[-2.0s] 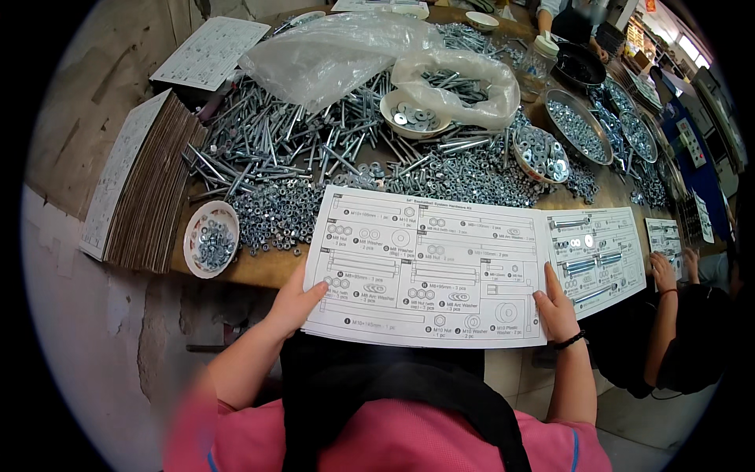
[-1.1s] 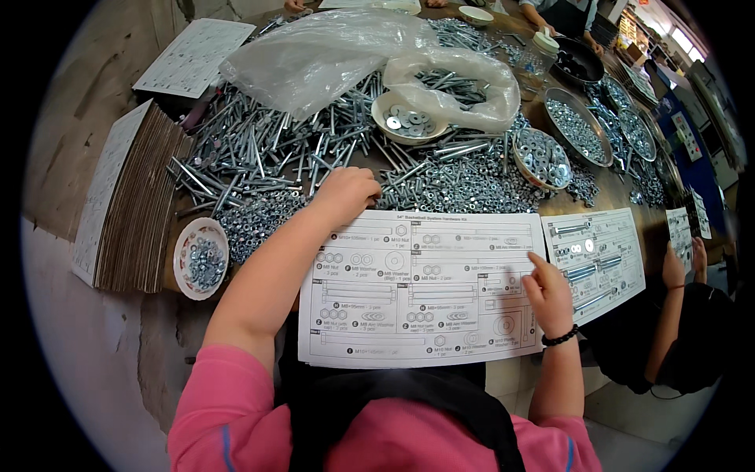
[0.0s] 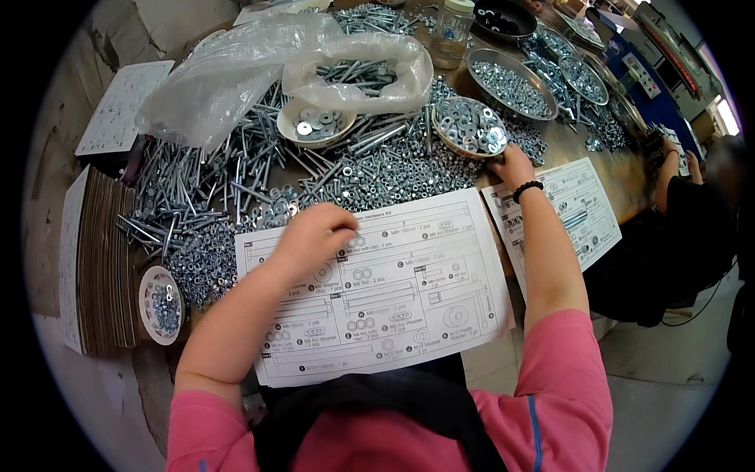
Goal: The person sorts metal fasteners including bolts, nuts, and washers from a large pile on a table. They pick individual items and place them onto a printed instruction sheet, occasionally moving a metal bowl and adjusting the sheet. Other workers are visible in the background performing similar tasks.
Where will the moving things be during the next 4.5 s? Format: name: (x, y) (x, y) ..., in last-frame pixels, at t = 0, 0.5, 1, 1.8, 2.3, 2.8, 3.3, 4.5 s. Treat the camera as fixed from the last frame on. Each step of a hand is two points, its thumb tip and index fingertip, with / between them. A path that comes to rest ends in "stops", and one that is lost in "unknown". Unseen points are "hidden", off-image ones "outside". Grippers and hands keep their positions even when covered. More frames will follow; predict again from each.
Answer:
large hex nut: hidden hidden (501, 171) (321, 235) (325, 248) (326, 239) stops
left hand: (350, 236)/(350, 229) (426, 330)/(426, 325) (401, 335)/(408, 313) (251, 289)/(246, 274) (252, 315)/(237, 292) (272, 330)/(256, 299) (264, 213)/(257, 181) (313, 134)/(318, 124)
right hand: (491, 165)/(497, 153) (485, 164)/(489, 153) (493, 181)/(496, 167) (334, 234)/(328, 227) (347, 246)/(335, 240) (336, 240)/(336, 232) (365, 248)/(364, 239) (397, 349)/(393, 335)

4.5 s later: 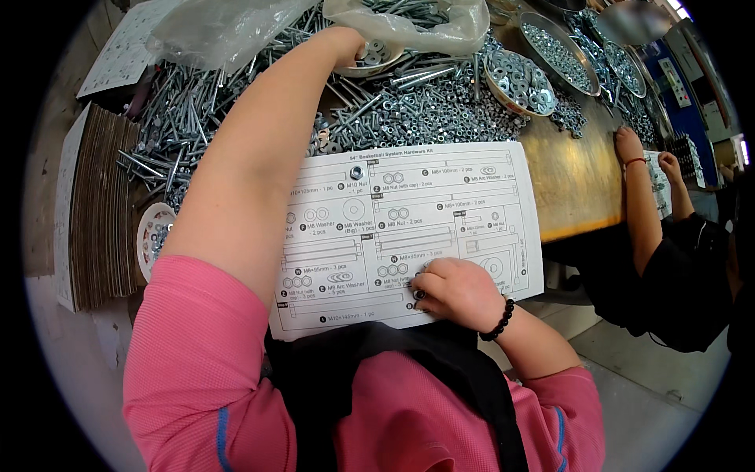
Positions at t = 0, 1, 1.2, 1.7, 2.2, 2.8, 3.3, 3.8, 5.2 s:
left hand: (348, 65)/(354, 55) (347, 234)/(355, 213) (320, 231)/(322, 201) (181, 239)/(174, 234) (175, 236)/(170, 234) (217, 223)/(216, 216) (279, 240)/(275, 235) (312, 214)/(308, 209) (283, 232)/(298, 218)
right hand: (421, 304)/(420, 288) (437, 252)/(437, 235) (438, 241)/(436, 225) (471, 195)/(471, 183) (553, 140)/(556, 134) (545, 129)/(552, 127) (513, 130)/(520, 127) (518, 132)/(519, 127) (493, 223)/(492, 214)

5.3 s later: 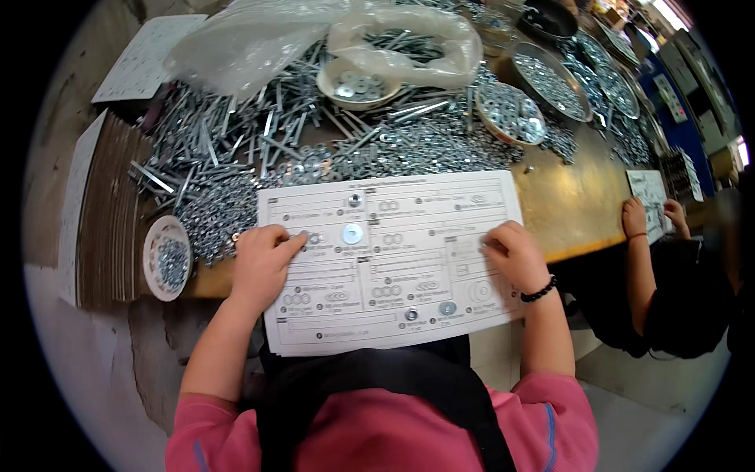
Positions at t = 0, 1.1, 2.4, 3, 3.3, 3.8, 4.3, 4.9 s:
thick steel bolt: hidden hidden hidden hidden hidden (412, 100) (303, 192) (302, 203)
left hand: (289, 252)/(304, 239) (305, 267)/(311, 242) (273, 255)/(271, 230) (276, 256)/(273, 233) (280, 258)/(276, 236) (284, 261)/(281, 238) (273, 227)/(266, 202) (278, 213)/(279, 203)
right hand: (487, 250)/(487, 241) (437, 150)/(428, 141) (463, 251)/(463, 244) (472, 249)/(473, 242) (454, 172)/(454, 164) (431, 114)/(426, 111) (323, 193)/(323, 184) (352, 194)/(354, 193)

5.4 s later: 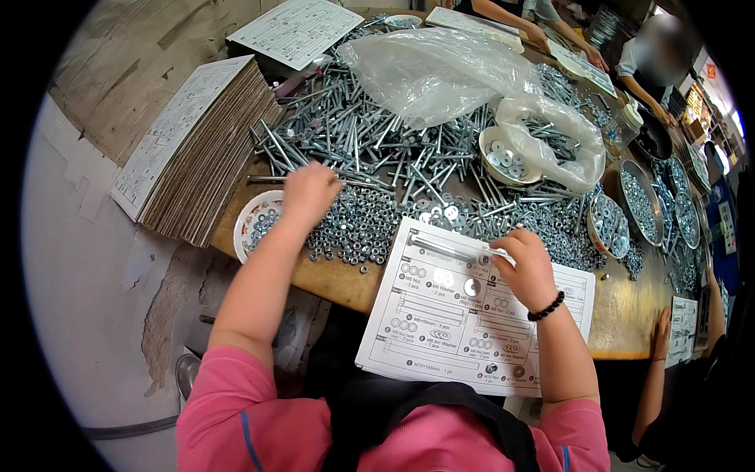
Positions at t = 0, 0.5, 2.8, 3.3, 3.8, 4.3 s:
left hand: (340, 189)/(332, 183) (299, 168)/(296, 169) (338, 274)/(338, 255) (339, 278)/(339, 253) (339, 279)/(335, 257) (338, 276)/(334, 258)
right hand: (495, 259)/(496, 247) (502, 274)/(504, 263) unknown

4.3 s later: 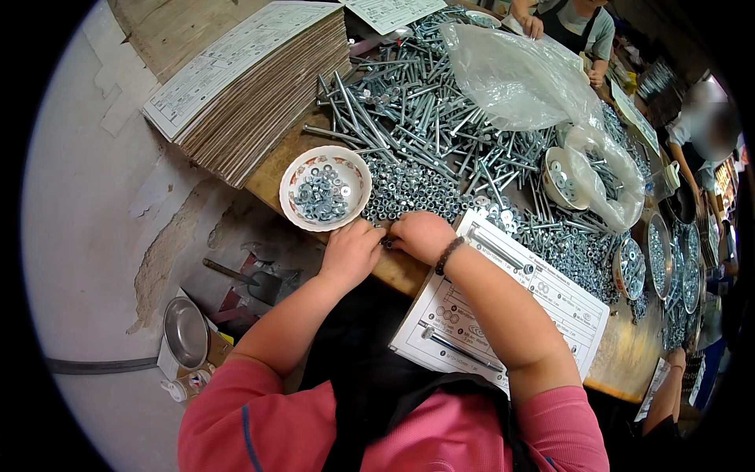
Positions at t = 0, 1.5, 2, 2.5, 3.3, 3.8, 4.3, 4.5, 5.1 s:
three hex nuts: hidden (438, 242) (472, 267) stops
two hex nuts: (388, 241) (530, 314) stops
left hand: (380, 251)/(381, 232) (423, 244)/(428, 233) (457, 270)/(468, 261) (455, 255)/(459, 243) (465, 189)/(454, 179) (448, 258)/(455, 254) (439, 305)/(447, 292) (449, 308)/(459, 291) (474, 233)/(482, 212)
right hand: (399, 244)/(401, 237) (528, 317)/(532, 313) (531, 317)/(537, 309) (530, 309)/(535, 302) (504, 201)/(508, 202) (553, 296)/(551, 294) (491, 328)/(498, 317) (481, 328)/(494, 310) (544, 262)/(546, 250)

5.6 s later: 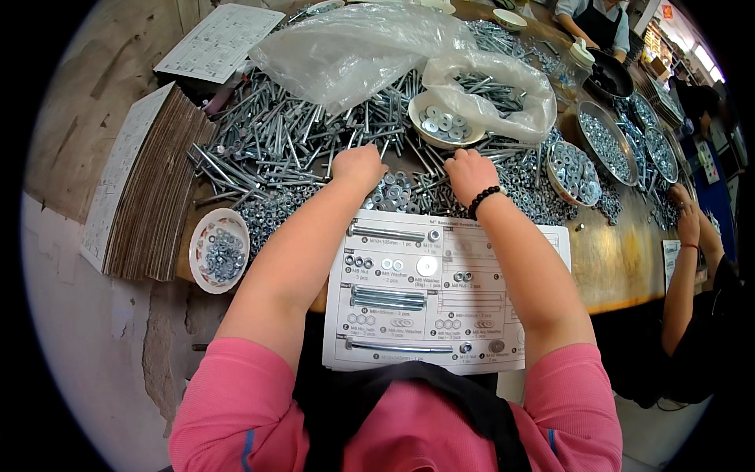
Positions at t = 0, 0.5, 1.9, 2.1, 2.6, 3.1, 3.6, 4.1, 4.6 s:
printed instruction sheet: (446, 293) (446, 293) (446, 293) (446, 293) (446, 293) (446, 293) (448, 294) (455, 292) (514, 293)
left hand: (384, 171)/(368, 162) (364, 180)/(356, 171) (452, 311)/(460, 288) (450, 310)/(460, 290) (382, 290)/(383, 265) (358, 297)/(361, 273) (333, 226)/(342, 204) (339, 226)/(350, 202) (426, 230)/(433, 207)
right hand: (454, 173)/(453, 171) (474, 185)/(477, 182) (492, 310)/(503, 286) (489, 313)/(500, 286) (468, 315)/(472, 297) (455, 310)/(457, 292) (560, 352)/(570, 332) (556, 349)/(566, 328) (616, 338)/(622, 332)

